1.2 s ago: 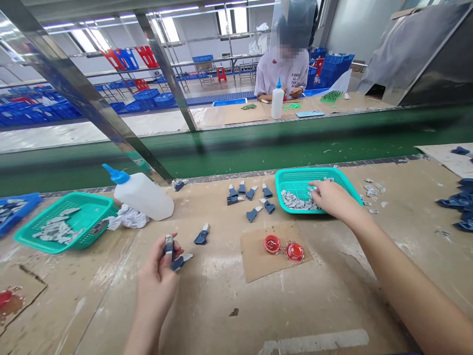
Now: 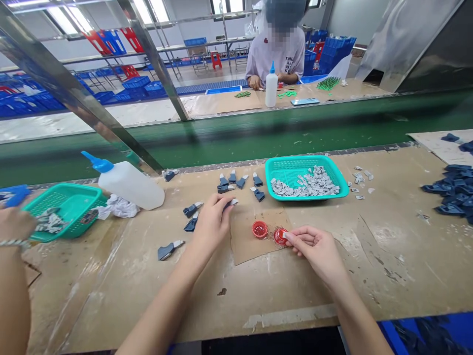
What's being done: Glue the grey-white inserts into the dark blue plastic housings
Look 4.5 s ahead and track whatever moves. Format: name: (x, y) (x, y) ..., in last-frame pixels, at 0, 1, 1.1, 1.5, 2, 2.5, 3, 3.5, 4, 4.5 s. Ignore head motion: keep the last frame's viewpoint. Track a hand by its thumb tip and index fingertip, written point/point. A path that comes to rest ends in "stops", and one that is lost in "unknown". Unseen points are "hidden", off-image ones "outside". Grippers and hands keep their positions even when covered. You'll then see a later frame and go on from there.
dark blue housing with grey tip: (230, 204) (252, 257) (258, 256) (261, 257) (267, 265) (250, 245) (162, 239) (156, 226) stops
dark blue housing with grey tip: (258, 194) (258, 194) (258, 194) (258, 194) (258, 194) (258, 194) (258, 194) (258, 194) (246, 192) (215, 227)
small grey-white insert: (285, 235) (289, 240) (285, 248) (275, 259) hidden hidden hidden hidden hidden hidden
small grey-white insert: hidden hidden hidden hidden hidden hidden hidden (298, 203) (285, 233) (283, 233)
left hand: (232, 207)/(237, 200) (254, 258)/(246, 249) (260, 258)/(251, 249) (266, 262)/(254, 251) (272, 269)/(264, 263) (249, 254)/(250, 234) (170, 246)/(168, 230) (253, 197)/(243, 192) (252, 195)/(250, 189) (215, 226)/(217, 216)
right hand: (285, 233)/(289, 238) (289, 239)/(293, 245) (287, 246)/(291, 252) (271, 255)/(277, 264) (272, 262)/(281, 265) (302, 198)/(303, 201) (295, 186)/(299, 182) (299, 204)/(296, 206) (284, 230)/(289, 235) (283, 233)/(288, 239)

